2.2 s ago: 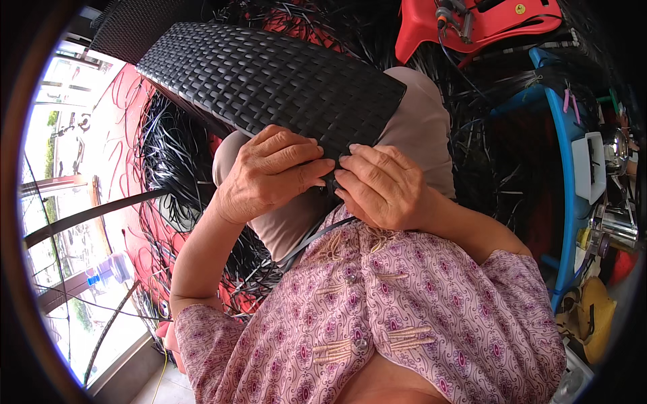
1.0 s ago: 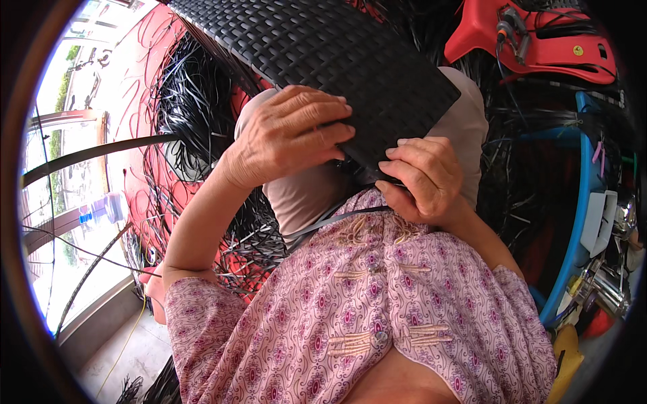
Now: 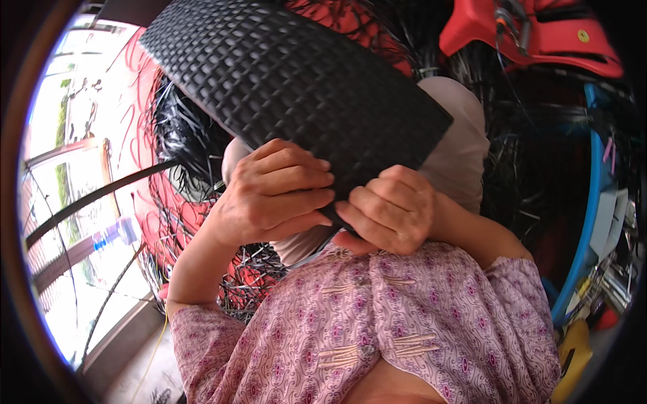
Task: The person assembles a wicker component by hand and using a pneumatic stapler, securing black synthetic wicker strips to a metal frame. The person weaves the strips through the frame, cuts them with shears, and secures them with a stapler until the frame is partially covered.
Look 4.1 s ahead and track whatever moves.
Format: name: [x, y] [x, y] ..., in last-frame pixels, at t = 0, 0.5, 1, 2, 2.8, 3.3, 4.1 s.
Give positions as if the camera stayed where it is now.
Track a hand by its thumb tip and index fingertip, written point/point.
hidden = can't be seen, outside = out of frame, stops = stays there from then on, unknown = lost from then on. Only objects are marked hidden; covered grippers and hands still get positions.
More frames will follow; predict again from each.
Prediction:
black wicker-covered metal frame: [298, 89] [316, 88] [308, 91] [322, 123] [292, 91] [267, 140] [197, 81]
left hand: [326, 222]/[325, 194] [310, 227]/[312, 203] [288, 220]/[294, 210] [321, 227]/[319, 196] [315, 249]/[335, 209] [219, 213]/[235, 180] [136, 187]/[157, 140]
right hand: [344, 233]/[351, 205] [340, 237]/[346, 220] [342, 233]/[344, 218] [428, 97]/[410, 77] [446, 141]/[434, 111] [460, 69]/[392, 43] unknown

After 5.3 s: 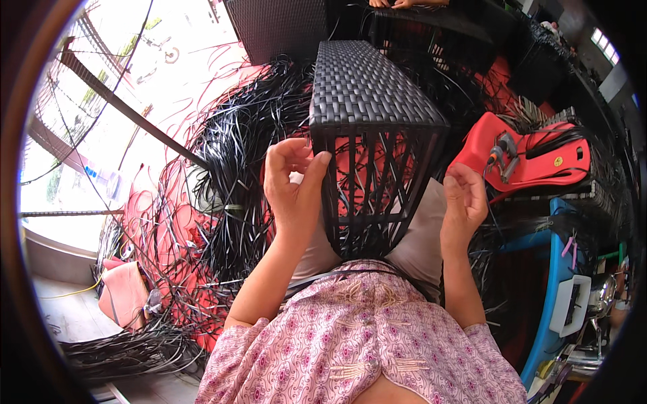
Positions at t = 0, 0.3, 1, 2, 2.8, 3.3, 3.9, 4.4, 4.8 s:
black wicker-covered metal frame: [369, 121] [357, 118] [350, 117] [347, 104] [336, 93] [348, 91] [363, 101] [372, 113] [377, 119]
left hand: [323, 156]/[304, 146] [312, 142]/[303, 133] [324, 158]/[313, 154] [315, 160]/[311, 152] [318, 129]/[322, 111] [321, 124]/[326, 111] [331, 137]/[314, 124] [323, 138]/[311, 126] [306, 138]/[297, 127]
right hand: [448, 180]/[454, 168] [385, 162]/[402, 139] [343, 154]/[341, 119] [322, 145]/[332, 116] [330, 136]/[338, 114] [334, 134]/[343, 118] [332, 145]/[356, 109] [363, 191]/[389, 170] [444, 160]/[457, 143]

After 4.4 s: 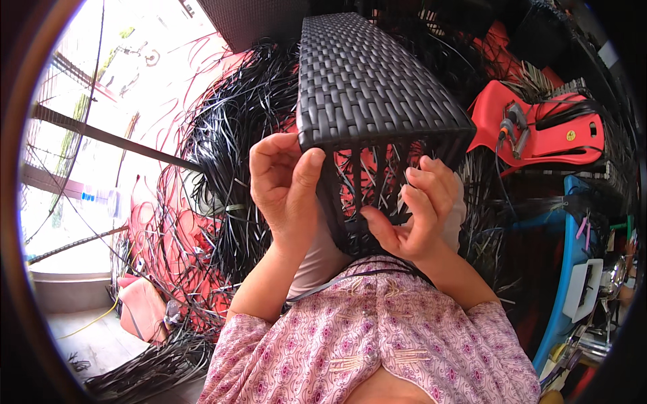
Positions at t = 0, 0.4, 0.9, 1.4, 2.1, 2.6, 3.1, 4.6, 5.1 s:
black wicker-covered metal frame: [369, 111] [376, 113] [382, 111] [376, 107] [376, 152] [378, 160] [381, 162] [377, 175] [372, 177]
left hand: [310, 153]/[293, 138] [289, 152]/[276, 139] [283, 157]/[282, 151] [285, 174]/[271, 155] [316, 243]/[300, 218] [309, 238]/[298, 217] [315, 240]/[300, 220] [319, 236]/[310, 219] [324, 236]/[313, 219]
right hand: [368, 210]/[398, 188] [462, 162]/[476, 138] [448, 140]/[457, 121] [444, 148]/[453, 122] [434, 220]/[445, 184] [434, 220]/[442, 181] [434, 214]/[443, 183] [404, 223]/[440, 198] [390, 226]/[429, 200]

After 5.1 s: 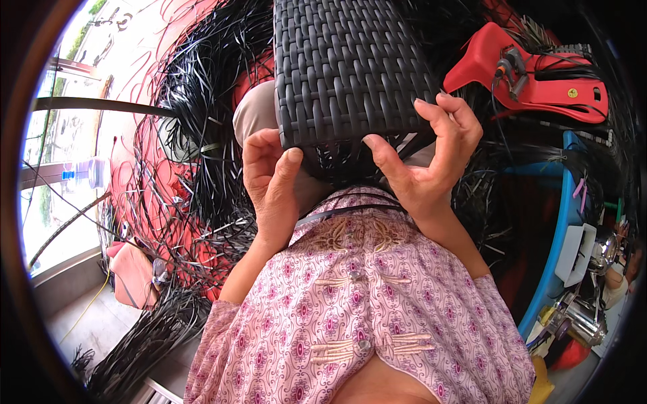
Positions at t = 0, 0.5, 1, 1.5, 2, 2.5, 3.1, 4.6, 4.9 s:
black wicker-covered metal frame: [349, 76] [343, 74] [339, 72] [340, 68] [338, 67] [338, 74] [355, 83] [309, 51] [305, 44]
left hand: [292, 151]/[278, 132] [298, 153]/[279, 135] [304, 157]/[282, 136] [311, 161]/[286, 137] [315, 165]/[293, 163] [310, 164]/[295, 167] [295, 167]/[286, 156] [294, 153]/[292, 158] [300, 144]/[283, 145]
right hand: [373, 138]/[423, 104] [350, 141]/[393, 100] [331, 144]/[360, 104] [328, 146]/[336, 119] [325, 151]/[318, 131] [316, 149]/[297, 125] [316, 143]/[301, 125] [305, 86]/[280, 75] [290, 78]/[284, 80]

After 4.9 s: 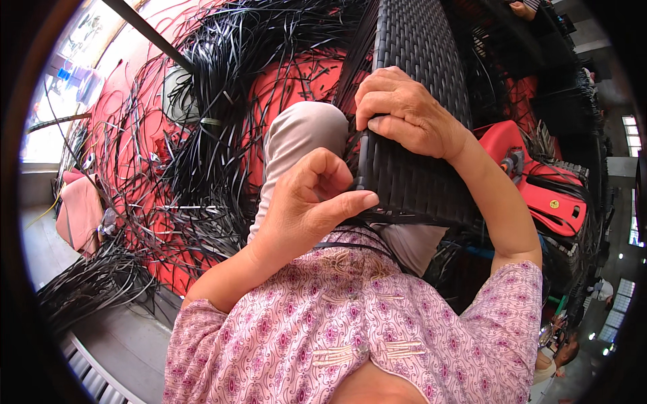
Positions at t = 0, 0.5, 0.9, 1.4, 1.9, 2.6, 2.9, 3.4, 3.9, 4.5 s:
black wicker-covered metal frame: [414, 111] [427, 85] [430, 90] [420, 106] [420, 119] [430, 133] [432, 140] [424, 149] [423, 152] [429, 169]
left hand: [372, 197]/[349, 187] [378, 172]/[356, 158] [378, 174]/[357, 162] [400, 180]/[380, 165] [406, 134]/[381, 123] [397, 132]/[383, 119] [399, 133]/[388, 121] [397, 131]/[385, 125] [385, 172]/[370, 151] [391, 174]/[380, 160]
right hand: [380, 128]/[371, 124] [373, 142]/[373, 134] [368, 138]/[377, 134] [404, 102]/[403, 104] [377, 84]/[387, 82] [375, 78]/[373, 76] [380, 85]/[389, 87] [390, 103]/[392, 100] [395, 154]/[381, 130] [411, 155]/[400, 140]

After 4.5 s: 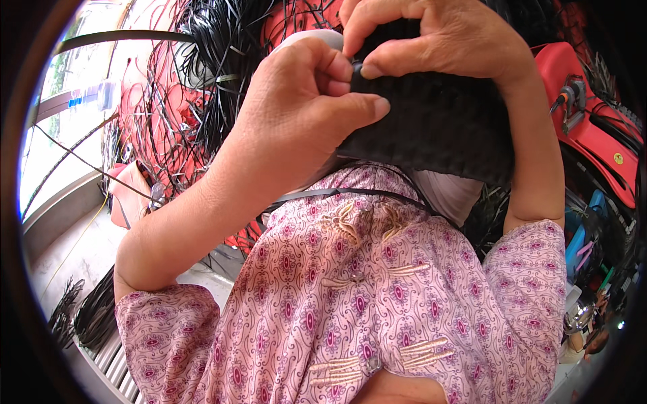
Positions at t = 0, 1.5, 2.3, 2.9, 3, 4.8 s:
black wicker-covered metal frame: [430, 91] [420, 19] outside outside outside outside
right hand: [381, 72]/[365, 53] [448, 68]/[447, 53] [476, 4]/[465, 0] outside unknown

